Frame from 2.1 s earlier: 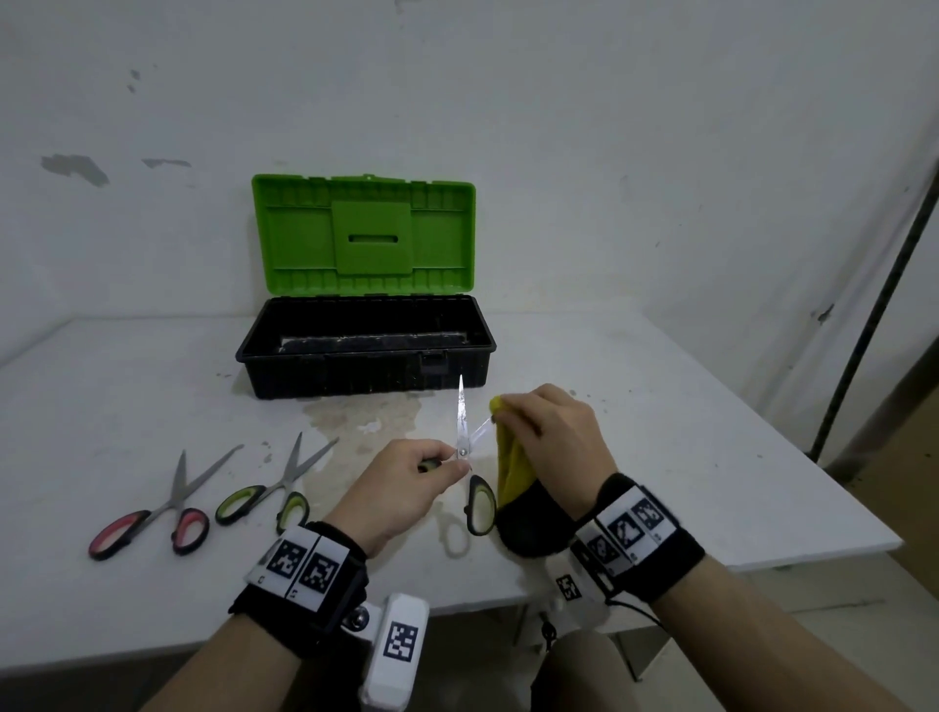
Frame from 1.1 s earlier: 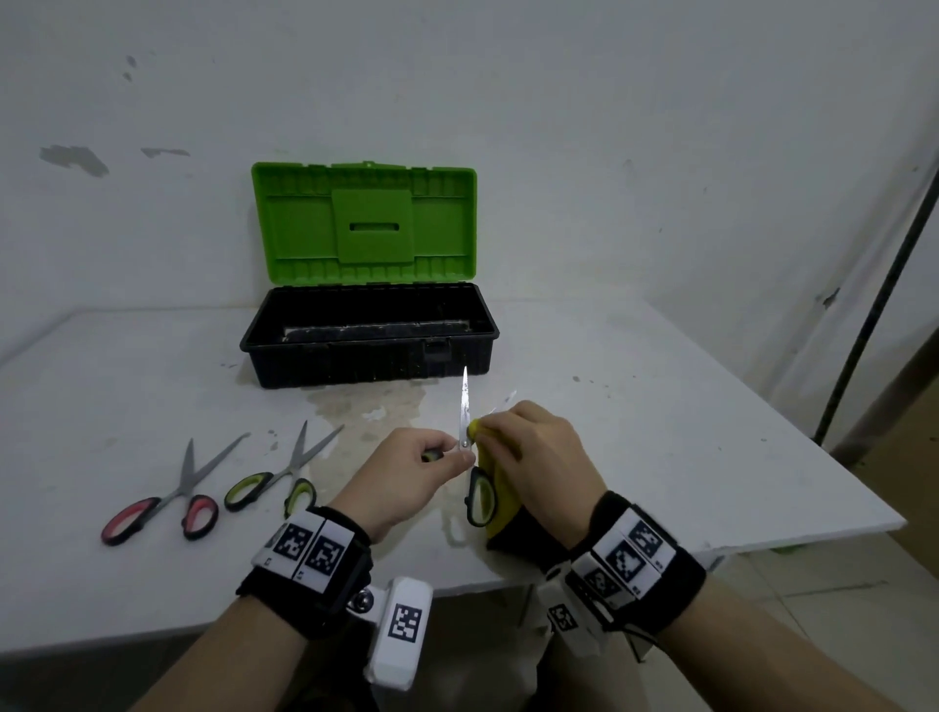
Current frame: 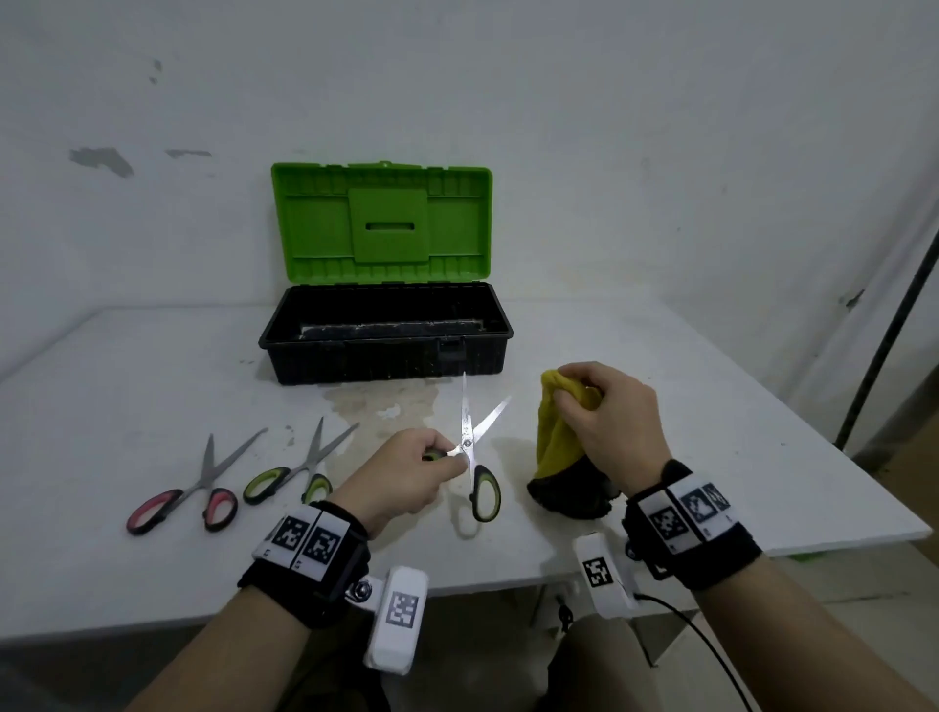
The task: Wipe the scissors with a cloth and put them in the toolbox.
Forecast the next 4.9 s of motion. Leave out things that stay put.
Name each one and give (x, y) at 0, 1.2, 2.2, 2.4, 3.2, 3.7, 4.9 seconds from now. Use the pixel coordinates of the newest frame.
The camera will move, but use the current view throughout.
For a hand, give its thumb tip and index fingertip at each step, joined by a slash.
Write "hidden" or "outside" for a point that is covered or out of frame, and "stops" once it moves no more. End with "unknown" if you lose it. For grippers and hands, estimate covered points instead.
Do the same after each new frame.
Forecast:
green and black handled scissors: (468, 443) (462, 428) (467, 430) (465, 426) (466, 427) (464, 426) (445, 446)
yellow and black cloth: (562, 448) (521, 492) (541, 454) (527, 434) (512, 491) (533, 438) (493, 530)
left hand: (464, 455)/(457, 465) (457, 421)/(455, 423) (453, 421)/(462, 435) (452, 416)/(459, 427) (459, 415)/(472, 434) (452, 416)/(463, 435) (405, 408)/(425, 458)
right hand: (558, 388)/(554, 374) (490, 425)/(482, 410) (528, 379)/(524, 373) (508, 400)/(504, 400) (486, 418)/(483, 419) (516, 388)/(516, 388) (466, 444)/(465, 449)

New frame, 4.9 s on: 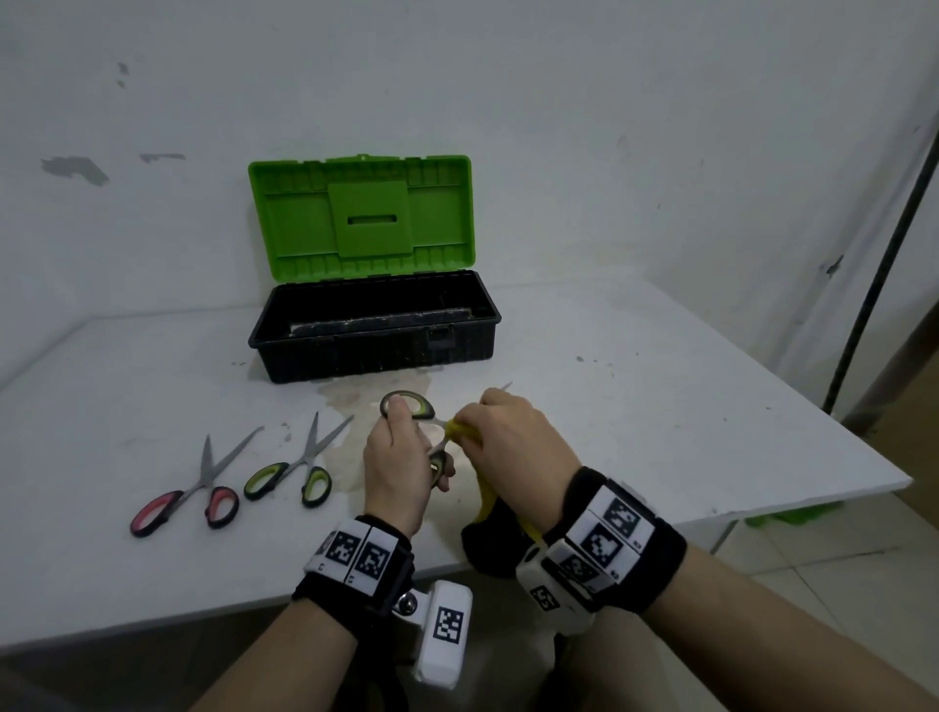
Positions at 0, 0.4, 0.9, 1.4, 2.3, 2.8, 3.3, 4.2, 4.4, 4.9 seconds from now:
green and black handled scissors: (439, 429) (439, 426) (462, 430) (466, 421) (452, 409) (448, 418) (465, 415) (469, 425) stops
yellow and black cloth: (490, 506) (491, 504) (501, 490) (490, 516) (534, 459) (529, 456) (517, 474) (529, 467) (535, 424) (542, 435)
left hand: (397, 395)/(419, 441) (405, 392)/(429, 441) (414, 396)/(437, 444) (409, 389)/(436, 442) (446, 424)/(443, 436) (442, 411)/(452, 431) (467, 426)/(464, 441) stops
right hand: (459, 426)/(459, 431) (462, 431)/(458, 433) (469, 416)/(465, 413) (459, 452)/(453, 452) (513, 392)/(509, 382) (521, 388)/(509, 379) (476, 425)/(473, 411) (497, 399)/(496, 393) (513, 372)/(511, 366) (523, 365)/(522, 362)

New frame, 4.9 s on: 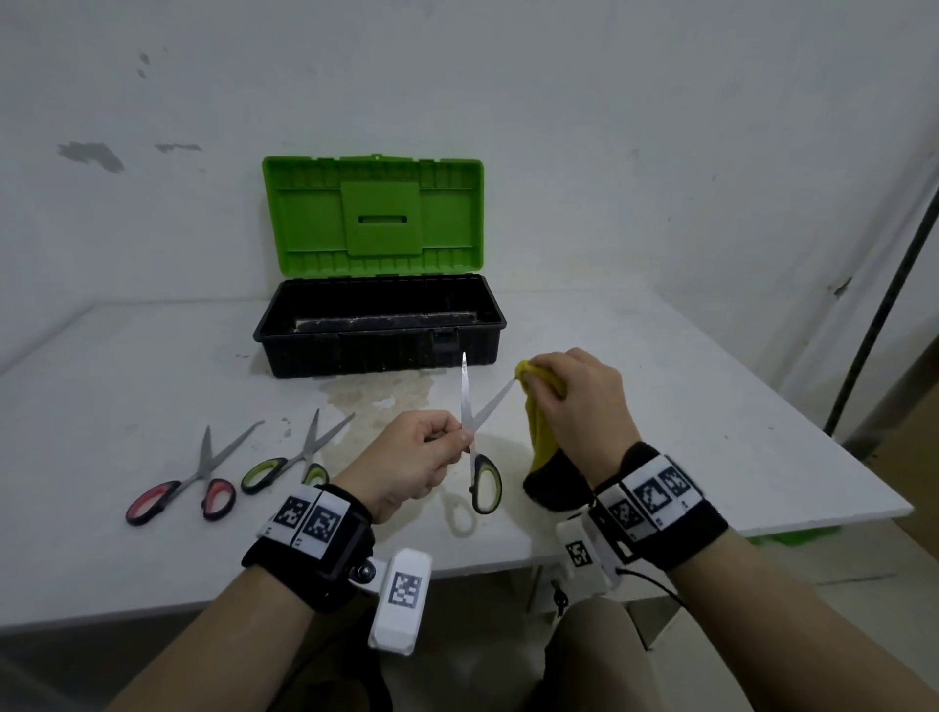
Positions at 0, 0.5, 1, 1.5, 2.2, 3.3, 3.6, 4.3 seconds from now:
yellow and black cloth: (543, 443) (533, 454) (523, 489) (520, 500) (529, 488) (516, 491) stops
left hand: (466, 434)/(465, 451) (466, 439)/(460, 458) (470, 436)/(465, 454) (470, 439)/(464, 456) (472, 446)/(469, 432) (462, 429)/(462, 424) (469, 430)/(467, 426) (470, 431)/(470, 429)
right hand: (527, 372)/(527, 369) (515, 383)/(515, 381) (495, 417)/(495, 408) (490, 424)/(491, 415) (502, 418)/(500, 410) (485, 424)/(482, 415) (484, 429)/(482, 420) (497, 411)/(494, 407)

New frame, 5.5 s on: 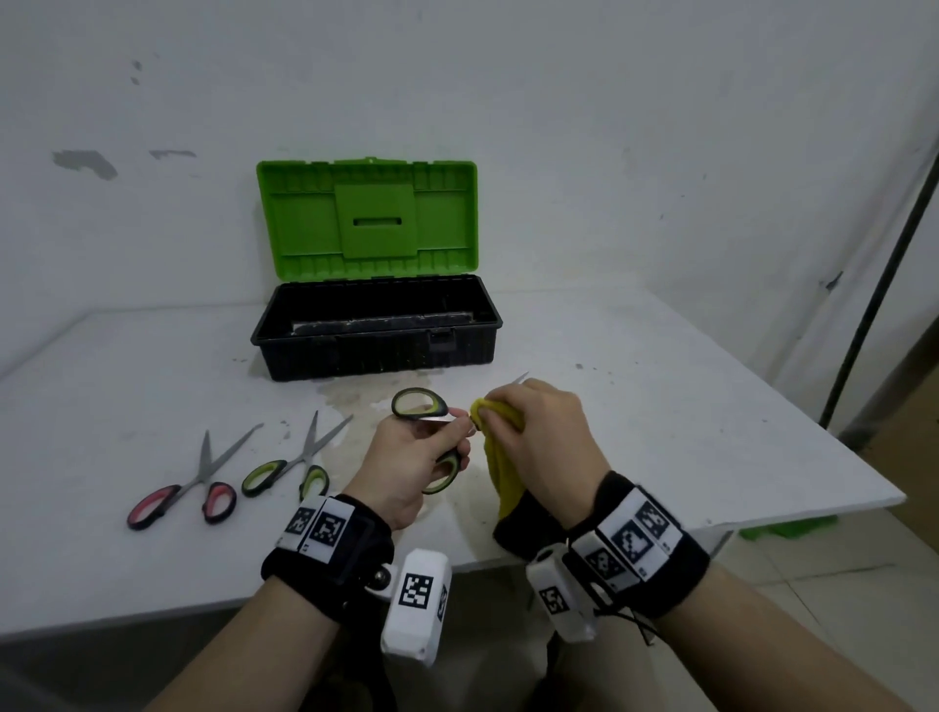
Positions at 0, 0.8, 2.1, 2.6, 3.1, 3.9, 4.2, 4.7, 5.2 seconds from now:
green and black handled scissors: (464, 421) (452, 442) (452, 443) (440, 428) (455, 421) (453, 400) (474, 365) (487, 374) (467, 358)
yellow and black cloth: (508, 482) (496, 491) (494, 499) (486, 513) (557, 458) (562, 426) (556, 437) stops
left hand: (465, 422)/(469, 423) (413, 391)/(437, 428) (413, 393)/(434, 424) (409, 392)/(426, 432) (432, 388)/(438, 409) (452, 395)/(443, 397) (470, 368)/(470, 368) (440, 396)/(450, 388) (451, 385)/(450, 381)
right hand: (482, 408)/(484, 403) (464, 426)/(464, 421) (469, 426)/(466, 425) (454, 446)/(448, 440) (538, 385)/(535, 384) (551, 382)/(558, 371) (503, 387)/(513, 418) (508, 397)/(512, 421) (463, 373)/(495, 373)

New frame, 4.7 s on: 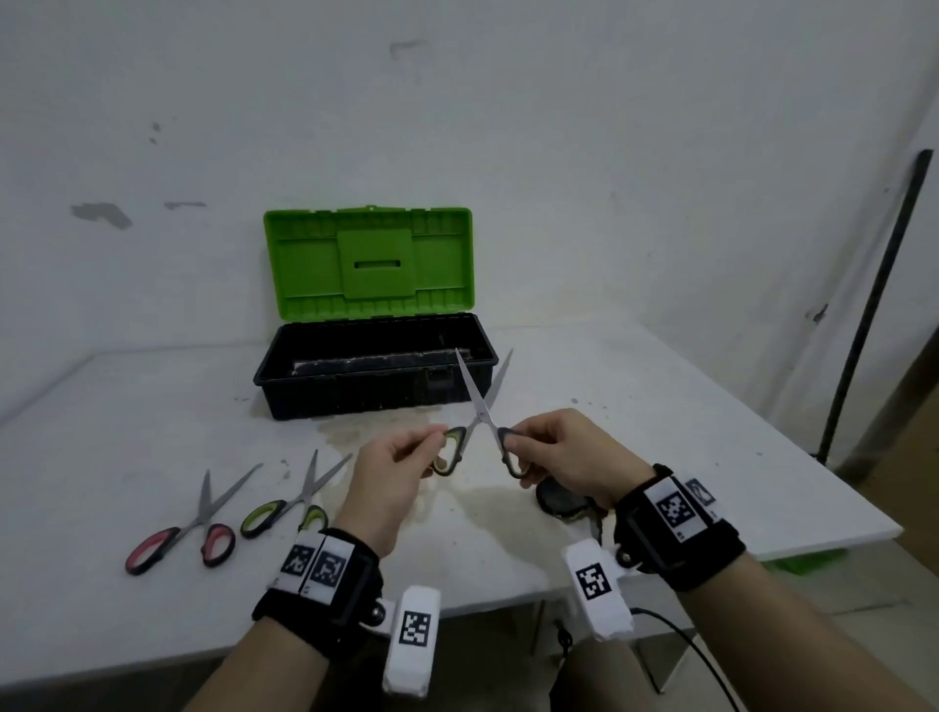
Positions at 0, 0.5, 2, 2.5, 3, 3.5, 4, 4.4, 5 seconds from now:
green and black handled scissors: (483, 413) (463, 397) hidden hidden hidden hidden hidden hidden hidden
green and black handled scissors: (305, 495) (305, 495) (305, 495) (305, 495) (304, 491) (398, 467) (430, 494) (447, 501) (459, 483)
yellow and black cloth: (559, 498) (559, 498) (559, 498) (559, 498) (550, 463) (531, 471) (480, 524) (482, 519) (493, 529)
left hand: (437, 435)/(447, 427) (448, 423)/(447, 420) (269, 367)/(279, 363) (289, 475)/(279, 465) (288, 493)/(283, 504) (397, 474)/(394, 488) (437, 495)/(418, 517) (455, 499)/(443, 523) (461, 480)/(456, 507)
right hand: (504, 435)/(507, 459) (459, 412)/(490, 411) (397, 356)/(414, 356) (517, 417)/(525, 422) (541, 454)/(570, 451) (553, 420)/(529, 422) (475, 468)/(475, 463) (462, 476)/(464, 461) (473, 480)/(464, 456)

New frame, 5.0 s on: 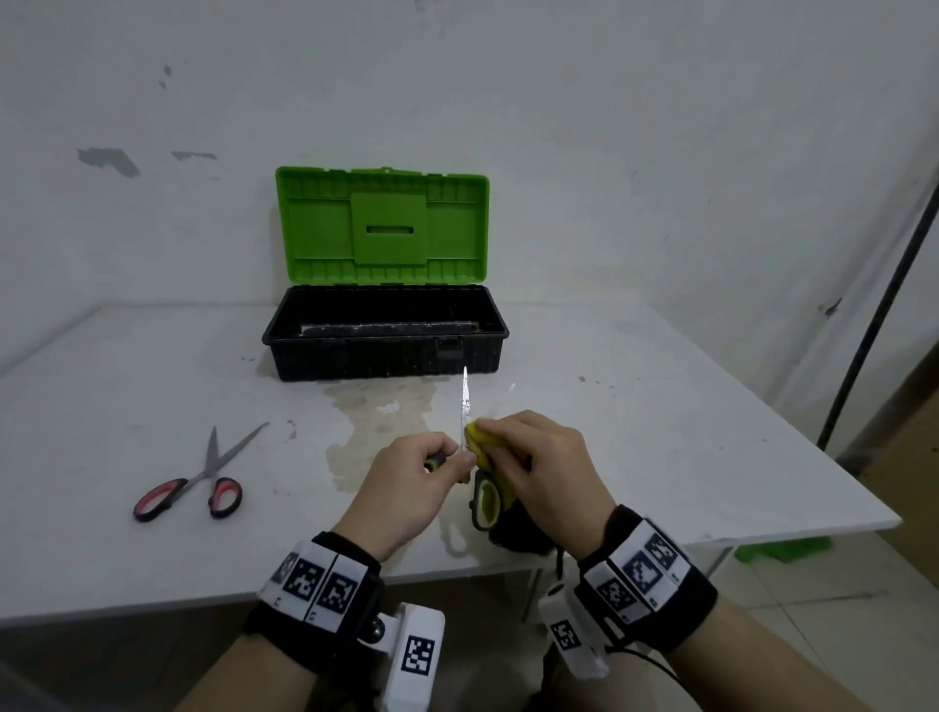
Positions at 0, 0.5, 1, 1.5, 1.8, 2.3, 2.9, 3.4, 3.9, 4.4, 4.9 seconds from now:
green and black handled scissors: (468, 449) (465, 450) (468, 453) (469, 447) (464, 454) (461, 461) (461, 458) (466, 436) (458, 430) (430, 440) (444, 435)
yellow and black cloth: (506, 492) (512, 463) (512, 473) (508, 477) (536, 440) (536, 453) (526, 460) (502, 486) (497, 486) (494, 493) (484, 498)
left hand: (471, 447)/(465, 473) (469, 449)/(458, 476) (473, 452)/(464, 476) (469, 447)/(462, 474) (469, 455)/(453, 480) (468, 463)/(451, 487) (459, 464)/(455, 477) (455, 441)/(462, 435) (459, 435)/(449, 422) (427, 424)/(433, 429) (444, 426)/(455, 432)
right hand: (484, 447)/(475, 423) (508, 410)/(504, 396) (499, 419)/(501, 405) (487, 437)/(483, 418) (526, 404)/(520, 391) (528, 406)/(523, 399) (517, 417)/(510, 406) (488, 437)/(482, 420) (480, 440)/(475, 419) (473, 451)/(469, 430) (463, 447)/(456, 429)

